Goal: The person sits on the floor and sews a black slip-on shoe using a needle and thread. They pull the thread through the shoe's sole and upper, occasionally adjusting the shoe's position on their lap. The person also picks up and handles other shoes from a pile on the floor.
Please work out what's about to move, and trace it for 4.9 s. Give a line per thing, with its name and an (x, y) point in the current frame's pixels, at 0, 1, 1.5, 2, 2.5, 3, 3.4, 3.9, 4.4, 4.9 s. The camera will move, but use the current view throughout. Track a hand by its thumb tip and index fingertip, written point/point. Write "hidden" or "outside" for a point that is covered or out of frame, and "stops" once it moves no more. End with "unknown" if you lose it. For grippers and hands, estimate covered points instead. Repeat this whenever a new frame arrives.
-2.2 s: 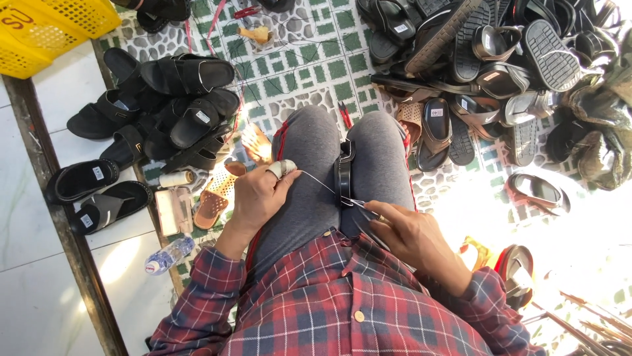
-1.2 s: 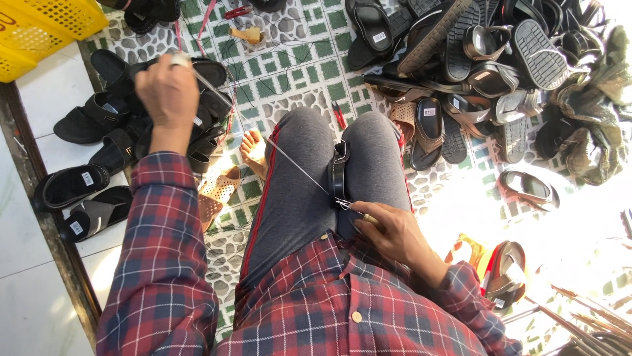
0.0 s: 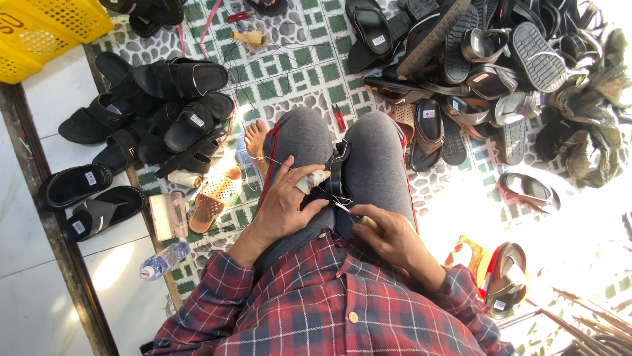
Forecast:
wooden-handled sewing awl: (366, 221) (373, 223) (377, 224) (376, 203) (360, 206) (352, 198) (348, 200) (354, 198) (365, 204) (366, 219)
white sewing thread: (331, 196) (343, 200) (346, 206) (312, 171) (331, 192) (330, 187) (328, 207) (333, 201) (345, 202) (345, 199)
left hand: (331, 201)/(329, 174) (309, 205)/(304, 201) (317, 137)/(320, 159) (288, 103)/(277, 94) (349, 216)/(349, 163) (351, 208)/(345, 165) (320, 219)/(310, 220) (330, 212)/(329, 192) (331, 203)/(330, 185) (310, 173)/(304, 172)
right hand: (357, 229)/(351, 209) (610, 185)/(626, 177) (365, 232)/(362, 223) (375, 214)/(364, 184) (378, 214)/(352, 196) (371, 206)/(346, 192) (359, 207)/(342, 198) (366, 205)/(346, 195) (391, 215)/(368, 201) (373, 230)/(357, 211)

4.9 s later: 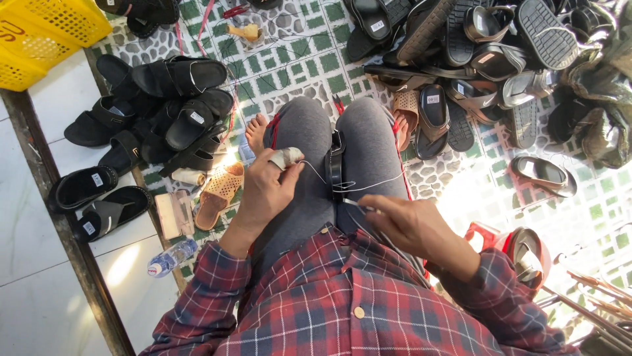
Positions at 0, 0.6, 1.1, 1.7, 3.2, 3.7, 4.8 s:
wooden-handled sewing awl: (363, 207) (360, 198) (548, 153) (356, 182) (349, 214) (351, 208) (361, 217)
white sewing thread: (341, 187) (344, 188) (341, 195) (305, 153) (325, 216) (326, 209) (317, 190)
left hand: (303, 162)/(297, 161) (328, 186)/(316, 189) (295, 212)/(298, 212) (258, 69)/(262, 92) (316, 236)/(318, 229) (327, 221)/(327, 211) (280, 177)/(273, 178)
right hand: (371, 218)/(354, 199) (361, 208)/(350, 192) (555, 161)/(537, 139) (349, 194)/(350, 182) (355, 225)/(338, 212) (357, 218)/(340, 203) (368, 223)/(354, 209)

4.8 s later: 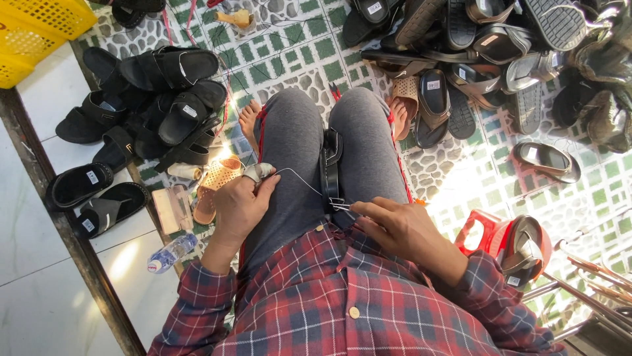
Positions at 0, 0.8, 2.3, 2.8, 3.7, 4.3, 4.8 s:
wooden-handled sewing awl: (357, 215) (361, 210) (364, 193) (346, 197) (336, 221) (348, 214) (367, 230)
white sewing thread: (312, 188) (311, 193) (296, 170) (318, 192) (316, 216) (330, 214) (329, 203)
left hand: (273, 175)/(267, 175) (277, 205)/(265, 204) (248, 94)/(237, 92) (337, 219)/(330, 165) (309, 247)/(310, 245) (322, 220)/(320, 214) (302, 181)/(282, 194)
right hand: (364, 221)/(350, 207) (360, 217)/(351, 204) (370, 197)/(352, 169) (365, 202)/(338, 195) (344, 230)/(327, 219) (367, 222)/(344, 209) (376, 239)/(358, 222)

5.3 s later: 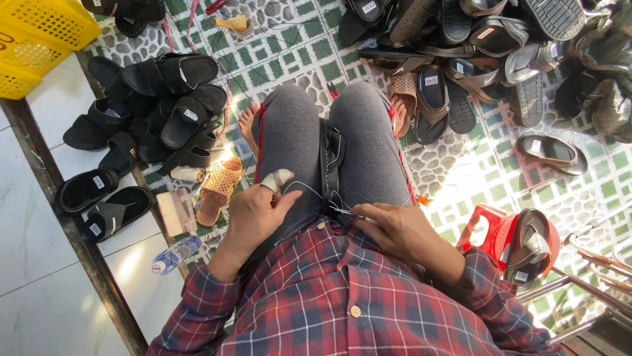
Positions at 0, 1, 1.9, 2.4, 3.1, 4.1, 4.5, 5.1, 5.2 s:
wooden-handled sewing awl: (357, 217) (344, 200) (344, 205) (341, 223) (380, 216) (357, 225) (356, 223) (354, 221) (352, 217)
white sewing thread: (318, 195) (288, 184) (318, 199) (319, 219) (351, 214) (334, 213) (342, 213) (297, 196) (284, 185)
left hand: (299, 194)/(283, 195) (199, 109)/(205, 128) (342, 217)/(327, 174) (302, 245)/(305, 246) (326, 214)/(308, 216) (326, 228)/(303, 237) (308, 227)/(288, 227) (211, 136)/(223, 151) (190, 118)/(201, 134)
right hand: (362, 222)/(350, 210) (340, 215)/(336, 202) (356, 208)/(337, 201) (350, 233)/(333, 222) (398, 227)/(375, 213) (363, 234)/(352, 222) (441, 192)/(434, 178) (349, 235)/(349, 232) (344, 234)/(347, 233)

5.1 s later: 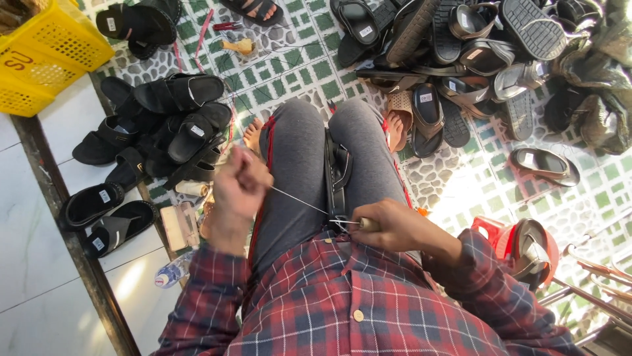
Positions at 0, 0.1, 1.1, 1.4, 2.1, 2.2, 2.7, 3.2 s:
wooden-handled sewing awl: (359, 224) (357, 220) (350, 215) (345, 215) (349, 226) (349, 229) (350, 229) (375, 232)
white sewing thread: (304, 203) (291, 194) (327, 209) (324, 206) (332, 223) (329, 227) (332, 227) (333, 215)
left hand: (224, 146)/(235, 160) (204, 130)/(213, 145) (342, 234)/(333, 188) (345, 229)/(332, 189) (305, 252)/(300, 253) (313, 257)/(317, 255) (328, 236)/(328, 223) (303, 195)/(280, 212)
right hand: (355, 238)/(355, 235) (351, 237)/(353, 237) (369, 219)/(345, 210) (358, 219)/(341, 213) (361, 231)/(343, 221) (360, 235)/(343, 225) (366, 234)/(345, 222) (387, 247)/(366, 237)

